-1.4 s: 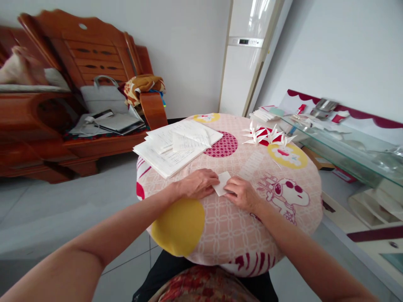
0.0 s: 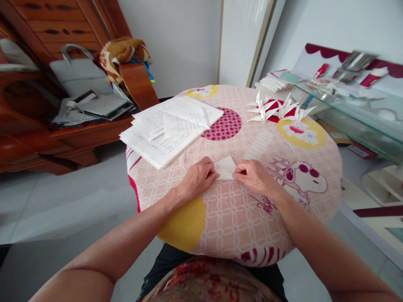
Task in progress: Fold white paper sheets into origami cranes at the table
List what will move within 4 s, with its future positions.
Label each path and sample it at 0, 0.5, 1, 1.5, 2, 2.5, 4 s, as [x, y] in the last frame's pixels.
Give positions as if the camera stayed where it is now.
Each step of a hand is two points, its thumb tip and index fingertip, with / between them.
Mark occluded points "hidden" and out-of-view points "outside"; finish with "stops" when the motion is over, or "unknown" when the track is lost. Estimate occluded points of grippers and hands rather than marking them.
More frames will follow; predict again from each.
left hand: [217, 174]/[212, 179] [217, 175]/[212, 179] [215, 174]/[215, 172] [216, 187]/[222, 184] [214, 173]/[220, 168] [214, 173]/[218, 168] [216, 182]/[218, 185]
right hand: [235, 175]/[237, 180] [234, 175]/[237, 180] [235, 174]/[236, 180] [235, 174]/[239, 181] [235, 174]/[237, 180] [235, 174]/[236, 180] [235, 181]/[233, 188]

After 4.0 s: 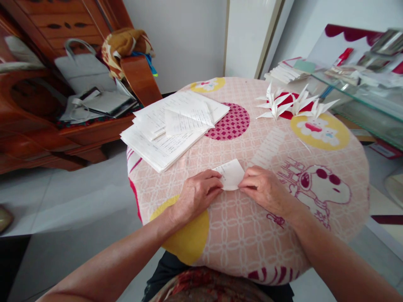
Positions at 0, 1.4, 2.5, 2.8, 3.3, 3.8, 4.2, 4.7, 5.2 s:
small folded white paper: [230, 175] [229, 172] [231, 172] [233, 171] [232, 171] [231, 170] [231, 174] [229, 173] [235, 163]
left hand: [220, 188]/[223, 190] [219, 179]/[216, 184] [225, 188]/[234, 185] [224, 189]/[235, 185] [223, 188]/[238, 184] [223, 190]/[237, 185] [211, 195]/[229, 191] [211, 192]/[220, 189] [235, 165]/[228, 148]
right hand: [241, 186]/[240, 194] [240, 179]/[243, 185] [247, 180]/[248, 185] [251, 178]/[254, 184] [250, 182]/[250, 186] [247, 182]/[248, 185] [255, 183]/[252, 184] [232, 173]/[230, 170] [241, 163]/[239, 156]

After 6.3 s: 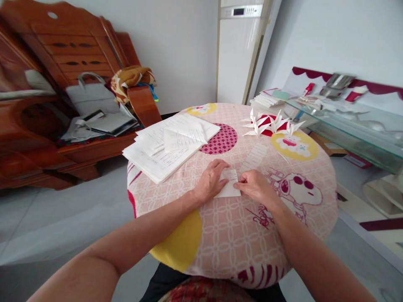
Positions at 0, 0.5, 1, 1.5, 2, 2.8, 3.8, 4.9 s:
left hand: [225, 179]/[230, 169] [235, 200]/[237, 189] [229, 186]/[228, 191] [225, 185]/[222, 190] [225, 185]/[222, 190] [224, 185]/[221, 190] [224, 185]/[220, 189] [214, 191]/[220, 192]
right hand: [237, 185]/[241, 190] [244, 185]/[230, 189] [242, 186]/[236, 191] [236, 183]/[238, 189] [235, 183]/[237, 188] [236, 182]/[236, 185] [240, 184]/[238, 184] [233, 185]/[230, 185]

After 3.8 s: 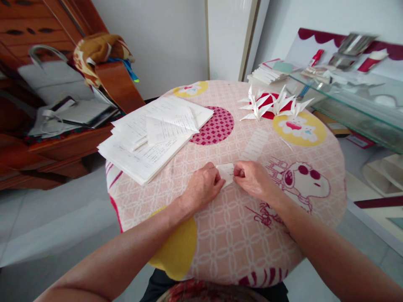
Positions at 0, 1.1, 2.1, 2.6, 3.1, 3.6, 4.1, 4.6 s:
small folded white paper: [225, 174] [219, 178] [219, 176] [218, 178] [220, 178] [222, 178] [225, 173] [229, 174]
left hand: [220, 180]/[216, 184] [208, 190]/[216, 190] [214, 197]/[222, 192] [207, 204]/[215, 200] [205, 207]/[215, 202] [220, 173]/[224, 161] [225, 171]/[222, 165] [226, 175]/[223, 164]
right hand: [238, 177]/[236, 178] [230, 180]/[227, 180] [228, 182]/[226, 181] [229, 184]/[226, 181] [238, 181]/[231, 179] [232, 180]/[232, 178] [229, 176]/[233, 173] [233, 172]/[233, 175]

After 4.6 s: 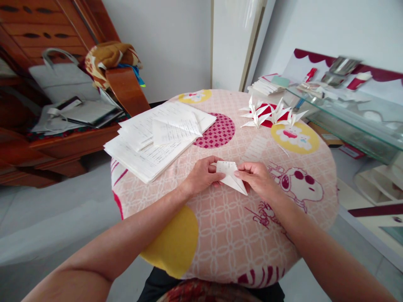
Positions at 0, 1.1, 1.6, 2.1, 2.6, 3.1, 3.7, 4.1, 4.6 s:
left hand: [228, 177]/[225, 166] [220, 177]/[222, 177] [222, 176]/[221, 181] [220, 177]/[219, 182] [219, 174]/[219, 177] [219, 174]/[219, 177] [219, 174]/[220, 175] [221, 185]/[225, 185] [216, 195]/[229, 188]
right hand: [234, 174]/[234, 177] [237, 180]/[235, 180] [235, 182]/[233, 188] [232, 186]/[236, 194] [234, 185]/[233, 187] [234, 185]/[226, 182] [233, 185]/[226, 187] stops

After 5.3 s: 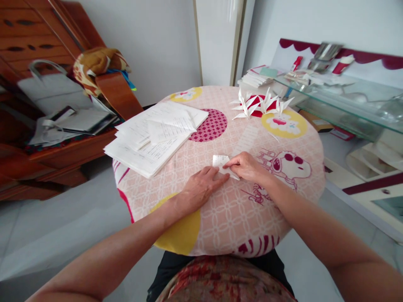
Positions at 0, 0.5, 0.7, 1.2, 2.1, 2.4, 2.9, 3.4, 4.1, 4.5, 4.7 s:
left hand: [213, 183]/[228, 176] [220, 183]/[234, 177] [219, 187]/[236, 181] [219, 164]/[218, 145] [226, 158]/[226, 152] [226, 161]/[226, 154] [227, 161]/[225, 152] [225, 158]/[220, 156] [223, 160]/[220, 154] stops
right hand: [234, 168]/[223, 169] [233, 167]/[223, 168] [233, 167]/[223, 167] [231, 166]/[227, 155] [228, 156]/[231, 160] [229, 158]/[235, 165] [229, 155]/[235, 163] [227, 158]/[230, 162] [226, 161]/[228, 163] stops

